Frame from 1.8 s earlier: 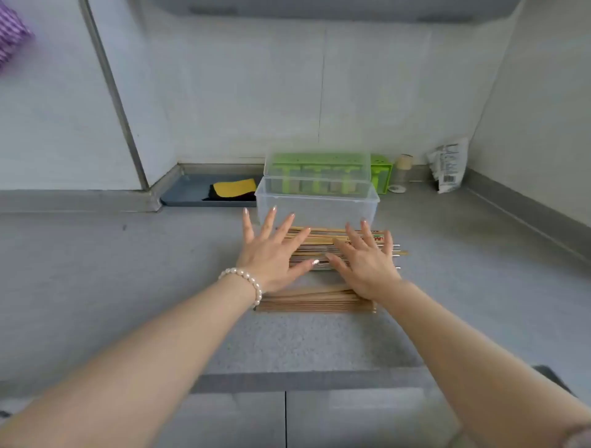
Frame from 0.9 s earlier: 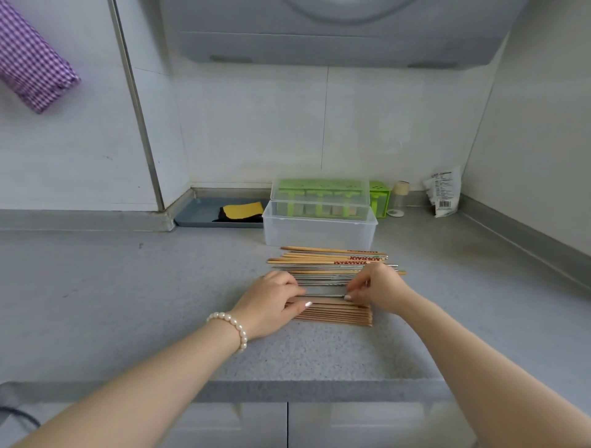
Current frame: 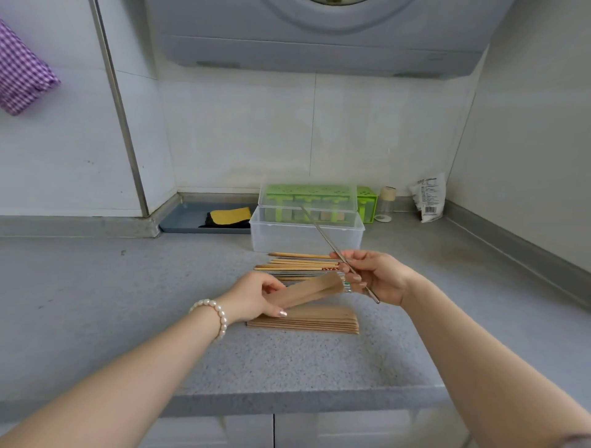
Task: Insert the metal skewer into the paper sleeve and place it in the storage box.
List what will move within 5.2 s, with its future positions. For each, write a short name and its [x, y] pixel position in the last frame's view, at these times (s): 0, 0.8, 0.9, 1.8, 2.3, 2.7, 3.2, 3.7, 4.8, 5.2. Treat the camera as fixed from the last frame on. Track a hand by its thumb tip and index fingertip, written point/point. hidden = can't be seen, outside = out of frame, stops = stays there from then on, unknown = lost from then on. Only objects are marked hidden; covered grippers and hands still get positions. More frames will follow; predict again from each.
brown paper sleeve: [300, 292] [299, 276] [299, 274] [292, 266] [296, 266] [270, 303] [273, 303] [273, 309] [259, 300] [243, 301]
metal skewer: [340, 256] [361, 244] [358, 247] [385, 245] [389, 241] [394, 235] [397, 235] [397, 235] [308, 257] [296, 264]
left hand: [286, 313]/[287, 287] [283, 295]/[286, 273] [286, 293]/[288, 270] [306, 275]/[304, 256] [306, 272]/[306, 266] [301, 263]/[312, 266] [304, 260]/[313, 267] [306, 265]/[318, 270] [296, 261]/[304, 268] [281, 270]/[286, 275]
right hand: [346, 263]/[329, 257] [353, 239]/[356, 245] [337, 261]/[351, 249] [428, 211]/[392, 241] [431, 203]/[387, 241] [443, 197]/[395, 235] [442, 196]/[390, 235] [437, 191]/[395, 232] [340, 220]/[322, 238] [340, 275]/[340, 274]

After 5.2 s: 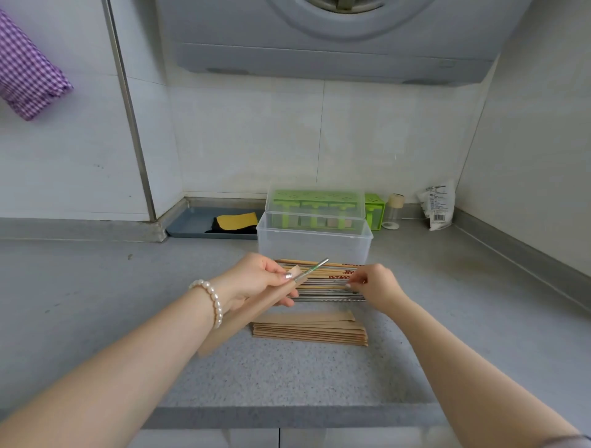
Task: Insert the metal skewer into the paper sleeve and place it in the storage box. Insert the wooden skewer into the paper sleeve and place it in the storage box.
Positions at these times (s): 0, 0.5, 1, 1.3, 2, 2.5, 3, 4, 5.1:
brown paper sleeve: [251, 310] [254, 318] [258, 321] [255, 317] [251, 321] [265, 323] [260, 325] [329, 194] [304, 250]
metal skewer: [305, 273] [306, 286] [310, 291] [308, 283] [306, 290] [322, 286] [316, 292] [375, 204] [343, 249]
metal skewer: hidden hidden [330, 288] [339, 226] [348, 268] [328, 279] [317, 287] [375, 202] [343, 249]
left hand: [289, 279]/[294, 284] [288, 291]/[291, 295] [293, 292]/[296, 299] [291, 287]/[295, 292] [288, 309]/[298, 301] [301, 306]/[313, 302] [296, 309]/[309, 305] [282, 199]/[287, 188] [311, 327]/[309, 312]
right hand: [348, 284]/[348, 283] [345, 290]/[346, 287] [345, 282]/[347, 281] [386, 233]/[385, 235] [399, 239]/[405, 243] [357, 230]/[336, 239] [332, 242]/[310, 244] [395, 206]/[394, 207] [374, 292]/[376, 288]

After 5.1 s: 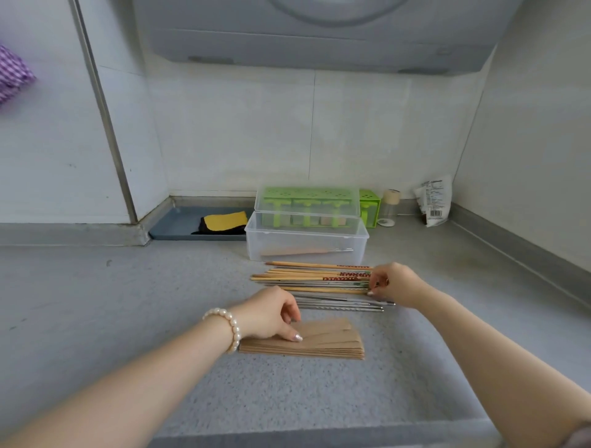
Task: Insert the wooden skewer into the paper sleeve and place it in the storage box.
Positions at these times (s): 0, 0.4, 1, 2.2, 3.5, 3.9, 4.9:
brown paper sleeve: [305, 328] [307, 327] [285, 292] [248, 342] [235, 349] [238, 354] [237, 355]
wooden skewer: [332, 291] [335, 292] [347, 226] [360, 280] [358, 280] [344, 298] [301, 318]
left hand: [304, 337]/[302, 319] [306, 333]/[299, 317] [291, 291]/[291, 289] [287, 296]/[297, 289] [284, 288]/[292, 300] [296, 297]/[304, 311] [296, 299]/[304, 319]
right hand: [371, 295]/[373, 291] [374, 292]/[372, 291] [396, 249]/[393, 250] [401, 258]/[406, 253] [401, 255]/[403, 247] [393, 261]/[397, 254] [318, 293]/[315, 290]

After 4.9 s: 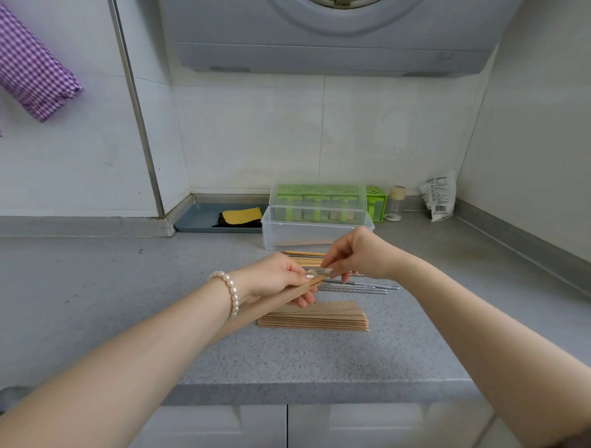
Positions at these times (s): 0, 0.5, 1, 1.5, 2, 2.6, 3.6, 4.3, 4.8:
brown paper sleeve: [263, 308] [253, 304] [249, 298] [245, 308] [249, 309] [247, 311] [243, 310] [260, 312] [258, 311]
wooden skewer: [314, 282] [310, 271] [303, 273] [300, 284] [305, 287] [305, 283] [310, 275] [320, 277] [318, 270]
wooden skewer: hidden hidden hidden [328, 263] [329, 263] [330, 225] [360, 251] [335, 265] [323, 263]
left hand: [308, 277]/[316, 293] [296, 272]/[301, 285] [285, 278]/[287, 286] [282, 297]/[291, 294] [284, 300]/[293, 296] [287, 298]/[293, 294] [290, 296]/[295, 286] [306, 294]/[310, 287] [301, 289]/[305, 281]
right hand: [327, 272]/[325, 269] [351, 226]/[351, 228] [364, 258]/[361, 259] [373, 263]/[368, 259] [367, 272]/[368, 270] [379, 243]/[377, 244] [426, 223]/[425, 223] [385, 236]/[379, 226] [372, 225]/[362, 227]

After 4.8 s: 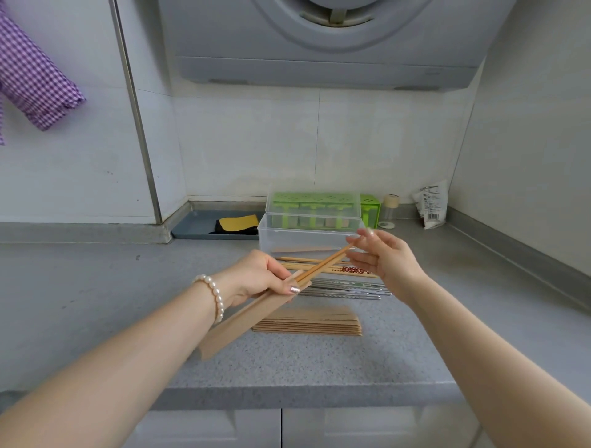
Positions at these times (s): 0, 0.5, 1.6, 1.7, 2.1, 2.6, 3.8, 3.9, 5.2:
brown paper sleeve: [253, 316] [252, 315] [263, 311] [264, 310] [258, 320] [275, 320] [309, 218] [302, 225] [298, 238]
wooden skewer: [312, 275] [310, 277] [310, 281] [309, 281] [313, 282] [330, 282] [346, 214] [336, 220] hidden
wooden skewer: [316, 268] [316, 269] [312, 276] [312, 276] [313, 278] [329, 279] [342, 208] [332, 213] hidden
left hand: [295, 294]/[299, 286] [292, 283]/[294, 287] [295, 282]/[298, 284] [294, 283]/[297, 286] [299, 287]/[302, 288] [306, 305]/[309, 305] [273, 244]/[272, 250] [278, 256]/[278, 260] [297, 297]/[299, 288]
right hand: [365, 232]/[355, 234] [379, 234]/[356, 244] [337, 269]/[338, 259] [337, 268]/[337, 261] [342, 263]/[339, 261] [363, 259]/[361, 256] [374, 208]/[374, 209] [360, 212]/[362, 213] [363, 269]/[357, 271]

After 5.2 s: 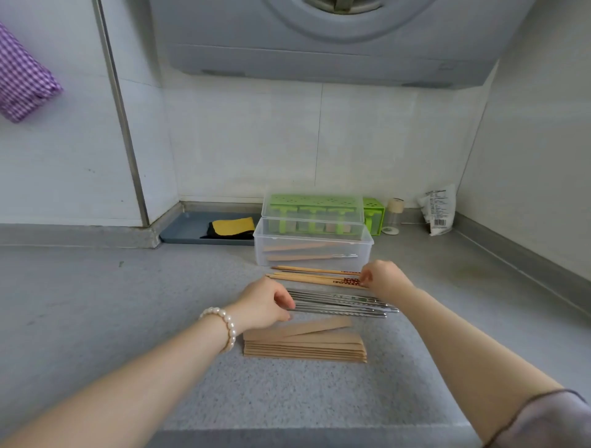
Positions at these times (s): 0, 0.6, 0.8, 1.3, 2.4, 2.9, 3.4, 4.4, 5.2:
brown paper sleeve: [299, 328] [309, 328] [311, 327] [298, 295] [270, 345] [271, 356] [270, 353] [273, 362] [268, 370]
wooden skewer: [319, 281] [322, 265] [348, 226] [391, 259] [416, 265] [406, 268] [400, 272] [410, 266] [341, 309]
left hand: [294, 315]/[297, 305] [314, 330]/[309, 313] [313, 334]/[311, 310] [307, 281]/[311, 284] [315, 307]/[325, 307] [307, 297]/[317, 303] [302, 297]/[311, 302] [313, 314]/[320, 314] [321, 316]/[328, 339]
right hand: [367, 281]/[361, 283] [362, 266]/[365, 269] [381, 250]/[371, 244] [380, 271]/[382, 260] [472, 223]/[437, 245] [465, 226]/[428, 250] [449, 232]/[415, 255] [472, 217]/[432, 244] [368, 271]/[352, 294]

